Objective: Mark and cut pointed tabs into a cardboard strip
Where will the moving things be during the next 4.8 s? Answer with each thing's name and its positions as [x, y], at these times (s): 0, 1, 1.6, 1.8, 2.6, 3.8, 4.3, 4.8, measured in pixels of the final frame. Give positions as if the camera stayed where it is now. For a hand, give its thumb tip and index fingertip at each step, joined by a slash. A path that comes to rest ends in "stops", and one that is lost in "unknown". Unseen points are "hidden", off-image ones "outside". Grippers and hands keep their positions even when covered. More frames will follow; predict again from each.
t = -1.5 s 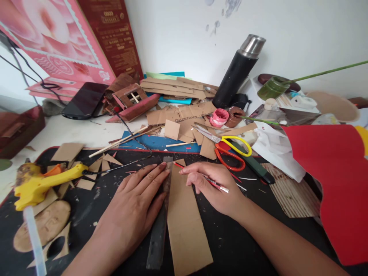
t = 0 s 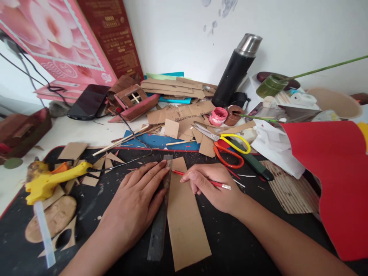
red pencil: [201, 179] [203, 185] [217, 172] [218, 170] [215, 172] [216, 170] [212, 172] [214, 170]
clear plastic ruler: [161, 209] [161, 209] [160, 216] [158, 215] [151, 257] [185, 201] [188, 199] [188, 199]
left hand: [164, 187]/[170, 168] [165, 187]/[169, 169] [158, 186]/[161, 177] [161, 197]/[165, 181] [139, 261]/[159, 225] [176, 200]/[185, 177] stops
right hand: [188, 171]/[183, 187] [189, 178]/[187, 198] [205, 161]/[193, 175] [207, 158]/[195, 172] [204, 162]/[192, 173] [203, 159]/[199, 178] [198, 163]/[193, 178] [201, 160]/[195, 178]

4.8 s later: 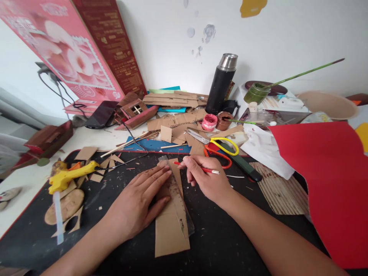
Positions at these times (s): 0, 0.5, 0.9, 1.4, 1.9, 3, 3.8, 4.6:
red pencil: [197, 167] [197, 167] [196, 167] [196, 168] [195, 169] [195, 169] [193, 170] [189, 169]
right hand: [183, 157]/[182, 175] [183, 156]/[181, 174] [184, 157]/[181, 173] [182, 158]/[181, 174] [182, 159]/[180, 175] [181, 160]/[180, 176] [179, 162]/[181, 177] [175, 163]/[177, 177]

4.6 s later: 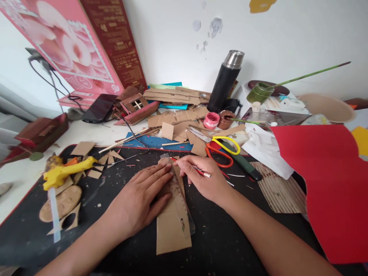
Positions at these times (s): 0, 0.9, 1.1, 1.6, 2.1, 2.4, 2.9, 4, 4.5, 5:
red pencil: [191, 167] [196, 172] [198, 174] [200, 175] [202, 170] [205, 166] [203, 166] [200, 168] stops
wide cardboard strip: [173, 205] [173, 205] [173, 205] [173, 205] [173, 205] [172, 207] [192, 198] stops
left hand: [169, 193]/[175, 174] [168, 192]/[175, 174] [168, 192]/[174, 174] [168, 191]/[175, 175] [167, 191]/[174, 177] [163, 188]/[169, 174] [163, 232]/[176, 222] [158, 199]/[173, 184] [160, 195]/[171, 180] [161, 196]/[171, 179]
right hand: [178, 161]/[178, 175] [182, 162]/[180, 177] [183, 162]/[182, 180] [182, 162]/[184, 183] [187, 157]/[184, 175] [191, 153]/[186, 169] [192, 153]/[187, 170] [187, 157]/[183, 173] [185, 157]/[185, 176] [183, 159]/[184, 177]

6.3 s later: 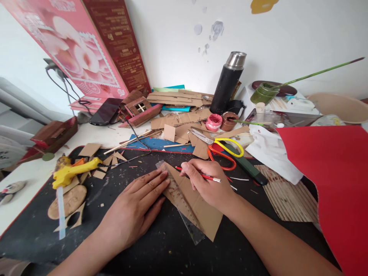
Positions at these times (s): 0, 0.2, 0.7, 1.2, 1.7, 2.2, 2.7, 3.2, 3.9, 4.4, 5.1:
red pencil: [198, 174] [198, 174] [198, 174] [198, 174] [195, 176] [189, 177] [186, 175] [188, 173] [190, 174] [190, 174] [187, 174]
right hand: [182, 163]/[182, 179] [182, 163]/[182, 179] [182, 163]/[183, 180] [182, 163]/[183, 180] [177, 168]/[181, 184] [172, 174]/[167, 179] [170, 175]/[166, 175] [174, 171]/[169, 174] [177, 166]/[174, 180] [177, 166]/[174, 180] [172, 171]/[167, 175]

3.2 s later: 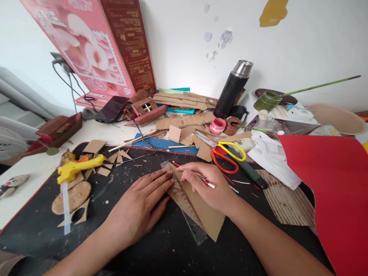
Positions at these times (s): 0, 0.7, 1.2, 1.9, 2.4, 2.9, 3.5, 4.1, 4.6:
red pencil: [194, 174] [196, 175] [195, 175] [192, 174] [191, 174] [192, 173] [199, 179] [203, 180] [200, 176]
right hand: [181, 171]/[175, 174] [184, 167]/[179, 180] [184, 167]/[179, 180] [178, 171]/[172, 175] [178, 170]/[174, 177] [179, 168]/[179, 181] [186, 168]/[185, 184] [188, 168]/[187, 186] [185, 167]/[185, 181]

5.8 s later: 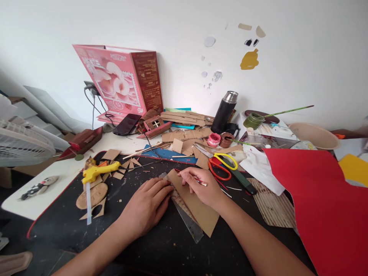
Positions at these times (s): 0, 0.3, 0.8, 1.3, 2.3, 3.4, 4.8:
red pencil: [191, 178] [191, 178] [196, 176] [204, 171] [211, 165] [198, 178] [171, 186]
clear plastic ruler: [181, 208] [179, 209] [175, 213] [163, 211] [161, 214] stops
wide cardboard strip: [193, 202] [193, 202] [193, 202] [193, 202] [196, 200] [190, 156] [186, 152]
left hand: [169, 194]/[175, 188] [168, 195]/[176, 188] [181, 221]/[193, 209] [168, 202]/[170, 204] [183, 197]/[194, 180] [178, 136]/[177, 143] [172, 132]/[169, 139]
right hand: [181, 171]/[179, 181] [182, 170]/[180, 181] [189, 167]/[184, 178] [198, 160]/[190, 171] [204, 154]/[196, 163] [197, 173]/[190, 171] [199, 167]/[198, 171]

